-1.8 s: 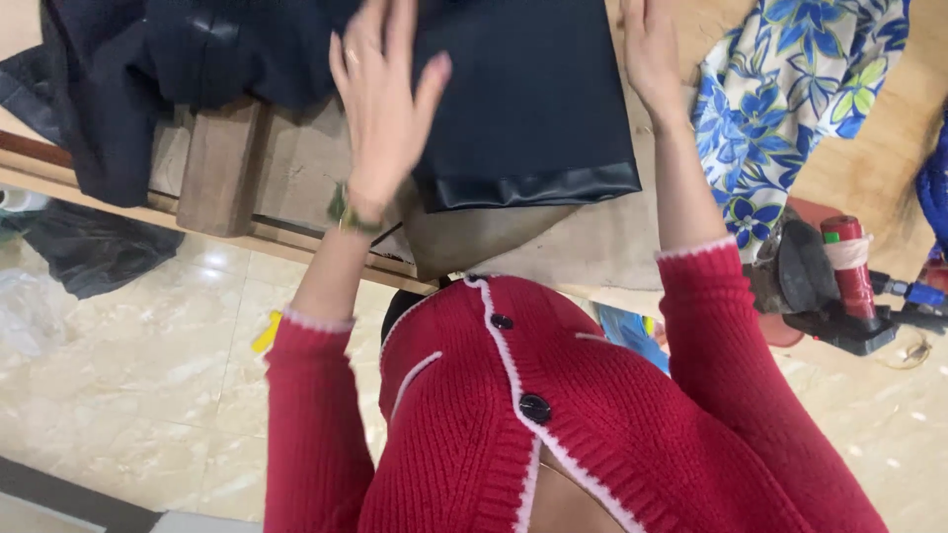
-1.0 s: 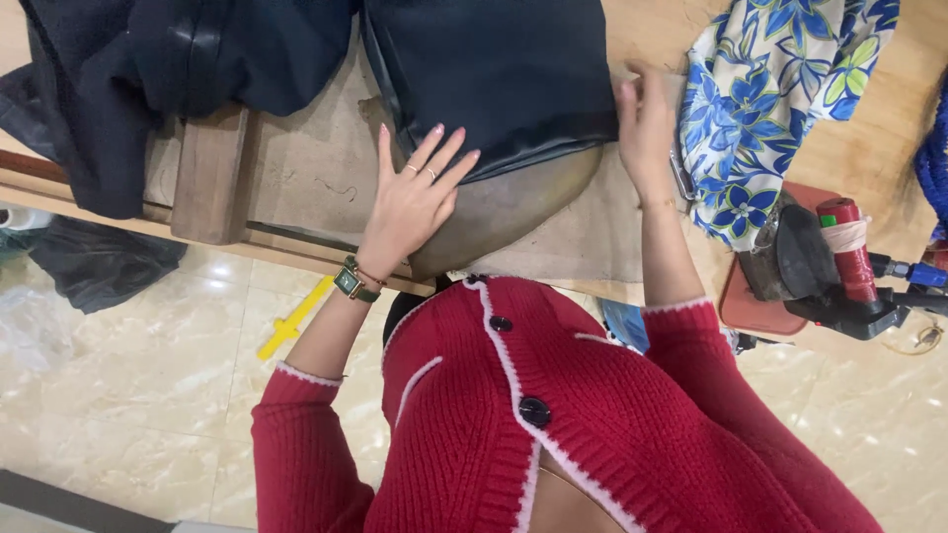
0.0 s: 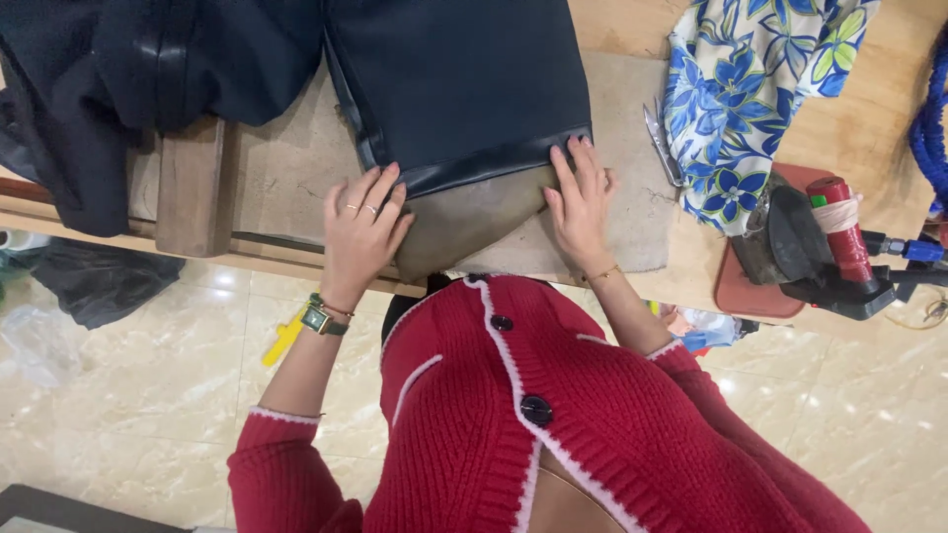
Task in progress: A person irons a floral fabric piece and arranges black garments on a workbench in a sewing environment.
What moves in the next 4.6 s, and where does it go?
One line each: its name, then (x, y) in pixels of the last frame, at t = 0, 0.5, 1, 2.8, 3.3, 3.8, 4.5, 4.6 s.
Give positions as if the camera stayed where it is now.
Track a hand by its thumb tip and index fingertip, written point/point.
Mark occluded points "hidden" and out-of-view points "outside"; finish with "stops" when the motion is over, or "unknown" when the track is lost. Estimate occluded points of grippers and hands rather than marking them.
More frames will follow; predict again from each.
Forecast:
black leather-look garment: (459, 89) (473, 92) (481, 102) (439, 108) stops
blue and white floral cloth: (748, 101) (748, 101) (748, 101) (767, 94) (585, 280) (606, 349) (483, 205) (490, 202)
left hand: (411, 208)/(404, 187) (460, 209)/(433, 164) (533, 209)/(520, 156) (518, 208)/(483, 159) (574, 365)/(581, 322) (403, 397)/(400, 372) (348, 168)/(344, 178) (355, 186)/(352, 191)
right hand: (544, 188)/(550, 147) (548, 200)/(558, 159) (558, 194)/(562, 160) (843, 51)/(819, 60) (664, 400)/(652, 376) (902, 251)/(884, 251) (666, 31)/(661, 50) (679, 40)/(674, 52)

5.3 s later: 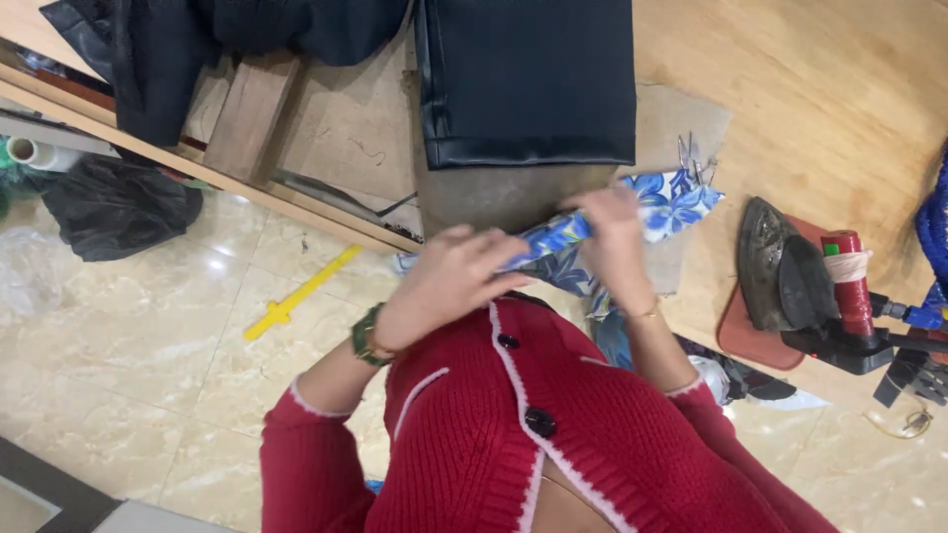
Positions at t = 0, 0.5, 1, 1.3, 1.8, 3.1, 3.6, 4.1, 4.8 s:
blue and white floral cloth: (570, 240) (524, 187) (537, 164) (536, 170) (529, 169) (519, 211) (498, 208) stops
steam iron with red handle: (815, 286) (815, 286) (815, 286) (815, 286) (799, 272) (512, 171) (522, 172) (546, 171) (522, 161)
left hand: (522, 276)/(522, 246) (382, 148)/(378, 142) (514, 187)/(505, 135) (493, 192)/(484, 142) (485, 192)/(482, 147) (388, 210)/(381, 175) (297, 142)/(241, 109) (310, 104)/(236, 66) (308, 98)/(237, 65)
right hand: (589, 237)/(565, 202) (705, 105)/(694, 98) (506, 190)/(509, 135) (600, 175)/(616, 129) (805, 260)/(860, 231) (490, 173)/(522, 141) (501, 176)/(531, 140) (523, 171)/(561, 140) (497, 163)/(535, 129)

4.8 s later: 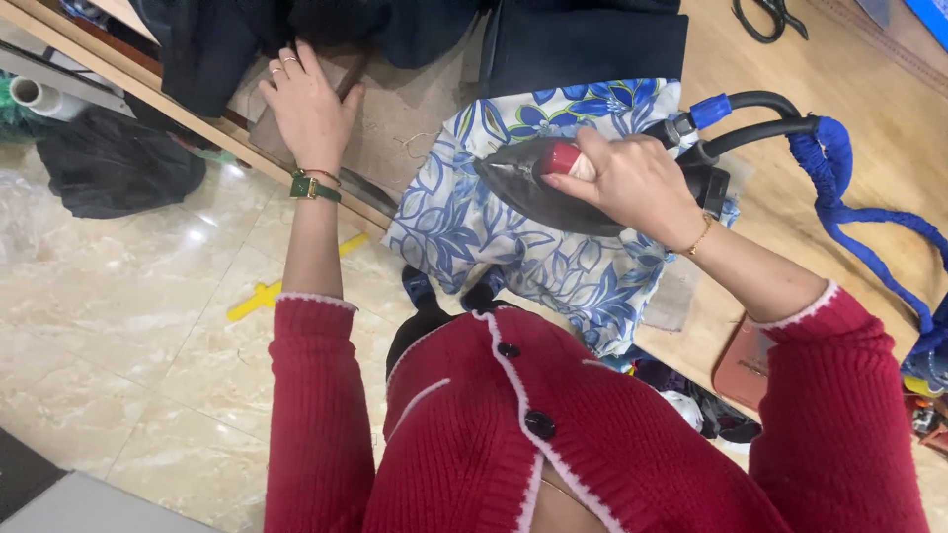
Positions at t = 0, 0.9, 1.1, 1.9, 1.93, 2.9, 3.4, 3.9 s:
steam iron with red handle: (578, 181) (591, 182) (603, 180) (587, 179) (588, 181) (619, 173) (618, 158) (637, 252)
wooden clapper block: (314, 101) (310, 93) (311, 97) (346, 205) (348, 205) (346, 180) (340, 197) (580, 144)
left hand: (360, 86)/(298, 42) (362, 84)/(299, 42) (363, 85)/(301, 42) (347, 220)/(348, 208) (346, 220)/(357, 206) (390, 238)/(340, 190) (380, 245)/(339, 205) (546, 209)/(527, 122)
right hand: (551, 179)/(591, 152) (570, 179)/(602, 141) (581, 180)/(618, 146) (559, 178)/(596, 161) (560, 178)/(598, 161) (592, 170)/(635, 134) (591, 144)/(640, 126) (622, 261)/(665, 243)

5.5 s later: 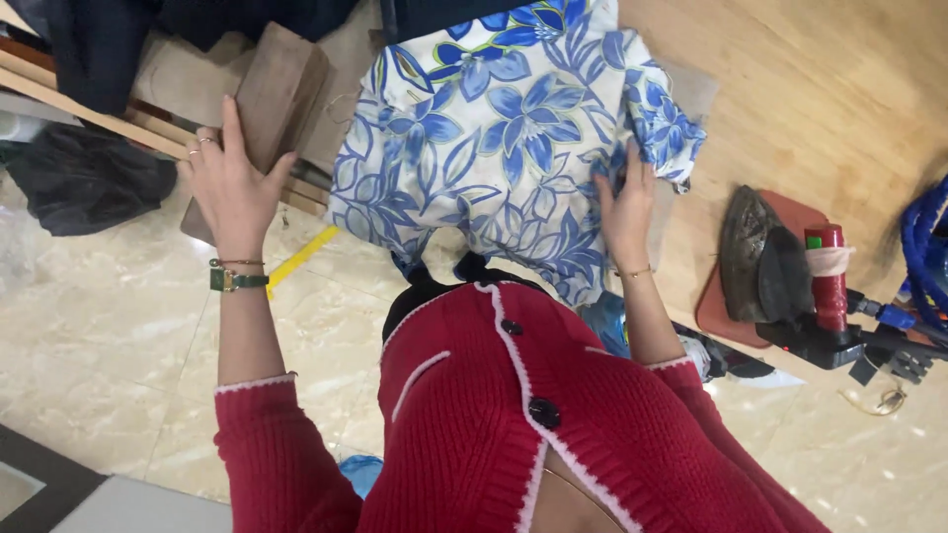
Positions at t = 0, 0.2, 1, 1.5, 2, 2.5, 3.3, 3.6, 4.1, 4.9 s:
black leather-look garment: (437, 12) (437, 12) (437, 12) (437, 12) (492, 51) (368, 26) (462, 79) (458, 100) (444, 61) (539, 93)
blue and white floral cloth: (511, 148) (506, 149) (811, 75) stops
wooden clapper block: (264, 121) (258, 111) (273, 74) (268, 87) stops
left hand: (292, 155)/(226, 99) (293, 141)/(225, 81) (312, 79)/(253, 24) (477, 173)/(473, 124) (523, 206)/(522, 151) (449, 37)/(487, 19) (443, 133)/(391, 100) (443, 134)/(422, 119) (580, 204)/(570, 172) (453, 41)/(481, 35)
right hand: (599, 173)/(630, 147) (678, 153)/(681, 152) (613, 106)/(627, 46) (594, 149)/(617, 107) (631, 97)/(634, 93) (474, 131)/(471, 101) (585, 121)/(572, 111) (652, 115)/(645, 99) (495, 103)/(529, 91) outside

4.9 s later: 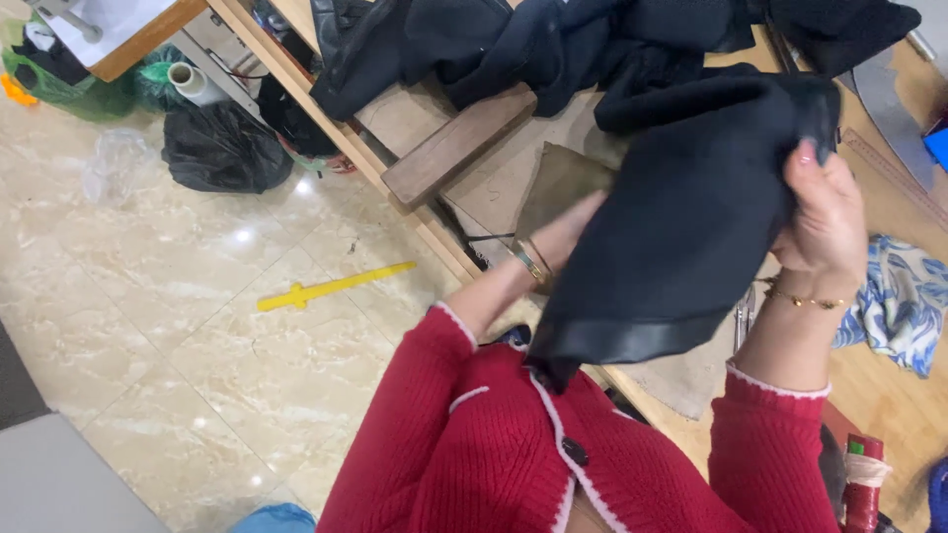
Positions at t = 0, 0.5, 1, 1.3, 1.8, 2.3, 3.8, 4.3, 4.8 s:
black leather-look garment: (693, 215) (631, 187) (628, 187) (638, 179) (627, 182) (631, 187) (633, 169) stops
blue and white floral cloth: (896, 303) (896, 303) (896, 303) (896, 303) (896, 303) (896, 303) (831, 324) (814, 514) (721, 457)
left hand: (609, 162)/(626, 167) (606, 107)/(590, 73) (588, 100)/(564, 63) (596, 267)/(612, 219) (547, 266)/(565, 230) (539, 262)/(549, 226) (614, 298)/(628, 257) (659, 405)/(697, 379) (665, 387)/(673, 398)
right hand: (798, 148)/(766, 130) (717, 175)/(710, 172) (726, 161)/(735, 154) (635, 243)/(656, 198) (654, 269)/(682, 237) (666, 286)/(697, 261) (893, 357)/(877, 357) (804, 509)/(801, 503) (684, 439)/(681, 436)

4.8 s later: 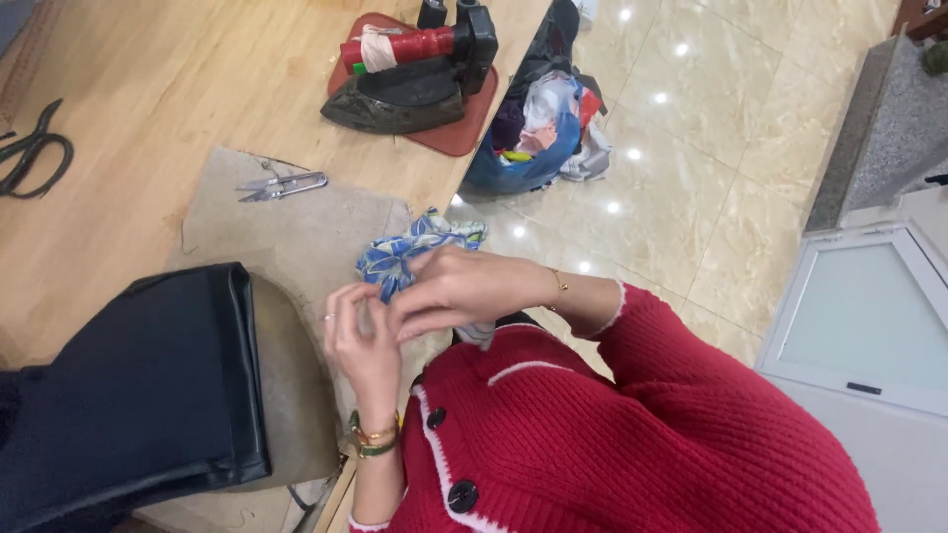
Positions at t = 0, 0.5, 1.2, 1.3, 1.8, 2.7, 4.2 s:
blue and white floral cloth: (412, 259) (379, 403) (325, 511) (317, 501) (323, 418) (253, 421) (247, 427)
steam iron with red handle: (412, 77) (412, 77) (412, 77) (412, 77) (412, 77) (412, 77) (336, 128)
left hand: (373, 298)/(378, 291) (382, 355)/(372, 342) outside/(347, 524) outside/(350, 513) outside (252, 397)/(198, 429) (295, 417)/(246, 447)
right hand: (399, 340)/(398, 338) (355, 397)/(360, 399) (347, 367)/(329, 378) (321, 345)/(310, 360) (279, 200)/(261, 209) (268, 406)/(214, 412) (313, 125)/(289, 89)

